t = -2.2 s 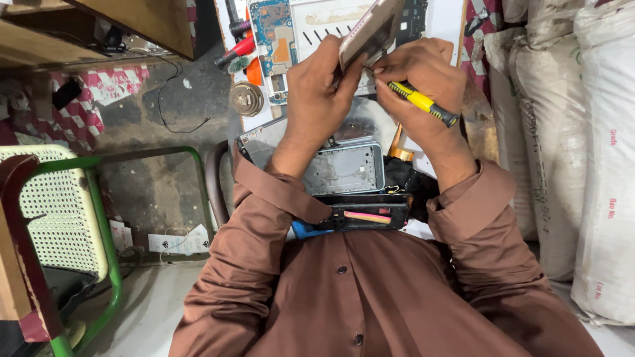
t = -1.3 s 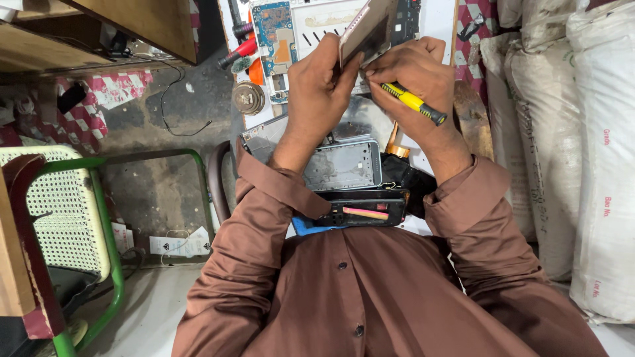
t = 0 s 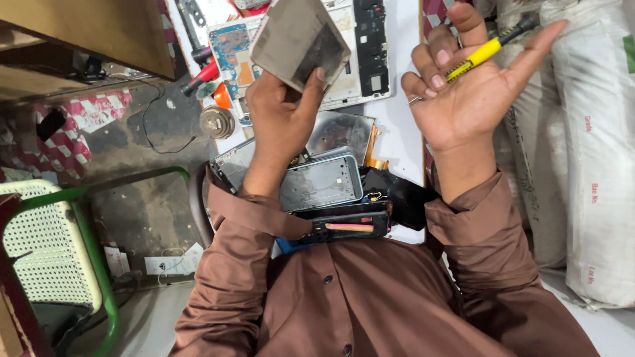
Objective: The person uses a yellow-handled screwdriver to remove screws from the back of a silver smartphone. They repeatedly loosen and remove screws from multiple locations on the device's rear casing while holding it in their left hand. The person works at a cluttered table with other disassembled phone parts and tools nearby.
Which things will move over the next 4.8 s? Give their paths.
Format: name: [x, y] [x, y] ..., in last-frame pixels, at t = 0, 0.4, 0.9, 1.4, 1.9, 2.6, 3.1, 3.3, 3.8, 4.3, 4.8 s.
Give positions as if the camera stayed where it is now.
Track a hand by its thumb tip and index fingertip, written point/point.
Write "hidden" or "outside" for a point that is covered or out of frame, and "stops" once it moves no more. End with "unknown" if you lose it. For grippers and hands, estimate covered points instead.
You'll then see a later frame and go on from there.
silver smartphone: [300, 45] [300, 43] [298, 43] [298, 43] [298, 41] [298, 43] [299, 43] [298, 46] [309, 57] [299, 57] [305, 57]
yellow-handled screwdriver: [481, 55] [471, 61] [471, 65] [458, 49] [450, 48] [447, 69] [431, 55] [435, 46] [414, 81] [370, 112] [364, 124]
left hand: [319, 72]/[306, 68] [320, 72]/[307, 72] [318, 73]/[305, 73] [318, 74]/[305, 72] [318, 74]/[307, 71] [318, 73]/[306, 71] [317, 72]/[305, 64] [314, 74]/[302, 60] [319, 79]/[311, 65] [316, 71]/[313, 62] [319, 72]/[306, 54]
right hand: [558, 32]/[460, 38] [544, 28]/[462, 66] [534, 18]/[459, 47] [507, 18]/[456, 10] [468, 25]/outside [460, 37]/[456, 27] [456, 30]/[436, 12] [468, 37]/[436, 30] [450, 52]/[388, 74] [339, 104]/[342, 95] [338, 108]/[343, 107]

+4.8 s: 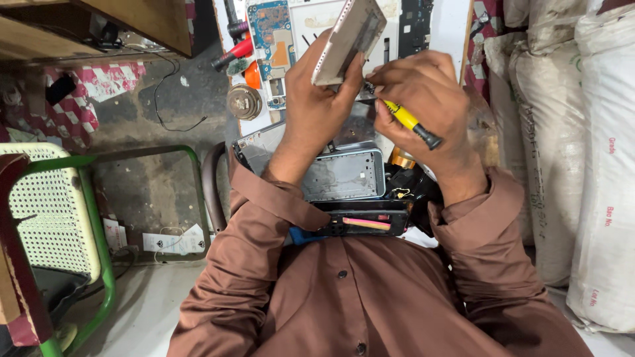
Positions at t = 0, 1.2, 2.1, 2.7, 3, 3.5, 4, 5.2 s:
silver smartphone: [349, 39] [346, 38] [348, 40] [350, 39] [361, 38] [373, 36] [372, 32] [351, 60]
yellow-handled screwdriver: [402, 116] [414, 114] [416, 112] [423, 108] [420, 107] [418, 107] [419, 108] [403, 120]
left hand: [362, 56]/[351, 36] [364, 58]/[356, 64] [365, 59]/[356, 65] [363, 61]/[355, 57] [365, 64]/[359, 47] [365, 62]/[365, 42] [366, 59]/[364, 38] [354, 86]/[349, 75]
right hand: [376, 96]/[384, 95] [387, 101]/[392, 97] [390, 100]/[393, 96] [392, 96]/[397, 90] [393, 92]/[398, 86] [389, 90]/[395, 87] [388, 92]/[395, 93] [382, 114]/[380, 103]

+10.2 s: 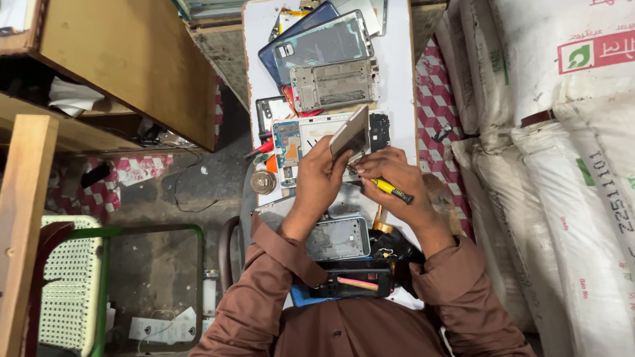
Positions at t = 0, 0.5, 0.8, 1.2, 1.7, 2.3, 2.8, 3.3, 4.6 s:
silver smartphone: [350, 133] [348, 134] [350, 131] [350, 134] [349, 133] [348, 140] [346, 135] [352, 132] [355, 151]
left hand: [348, 153]/[348, 141] [347, 153]/[348, 142] [348, 154]/[347, 140] [349, 154]/[348, 141] [349, 154]/[348, 142] [349, 156]/[348, 141] [349, 153]/[348, 140] [347, 151]/[347, 138] [344, 167]/[350, 157]

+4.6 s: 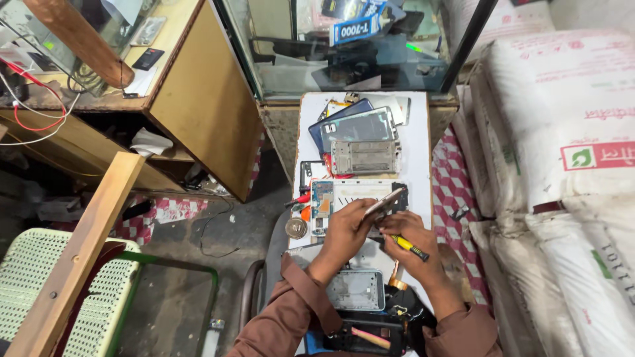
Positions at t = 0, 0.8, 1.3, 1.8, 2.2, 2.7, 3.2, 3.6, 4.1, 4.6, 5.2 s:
yellow-handled screwdriver: [404, 243] [407, 241] [404, 243] [402, 244] [403, 242] [401, 241] [408, 241] [409, 241] [413, 240] stops
left hand: [373, 217]/[379, 208] [371, 217]/[374, 209] [370, 219]/[374, 210] [371, 218]/[374, 208] [370, 214]/[373, 203] [375, 210]/[377, 198] [377, 209]/[378, 197] stops

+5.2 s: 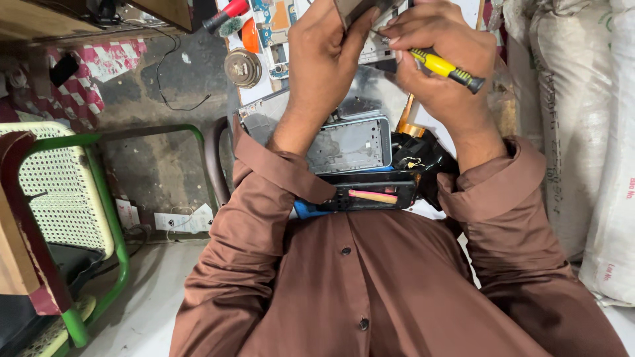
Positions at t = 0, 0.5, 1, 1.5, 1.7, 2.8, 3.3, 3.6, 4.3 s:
silver smartphone: [365, 8] outside [370, 8] [370, 9] [359, 7] [373, 22] [389, 23] [389, 30] outside
yellow-handled screwdriver: [438, 64] [428, 73] [421, 86] [411, 92] [427, 79] [461, 44] [447, 64] [448, 72] [515, 56]
left hand: [372, 15]/[368, 2] [372, 21]/[370, 0] [369, 38]/[368, 19] [364, 42]/[367, 17] [363, 37]/[362, 11] [377, 75]/[363, 73] [391, 114]/[349, 75] [372, 118]/[375, 100] [337, 104]/[329, 101]
right hand: [395, 55]/[395, 43] [391, 66]/[391, 57] [391, 75]/[390, 67] [383, 83]/[379, 71] [391, 76]/[387, 63] [470, 33]/[424, 5] [409, 55]/[410, 27] [408, 60]/[411, 30] [470, 36]/[478, 8]

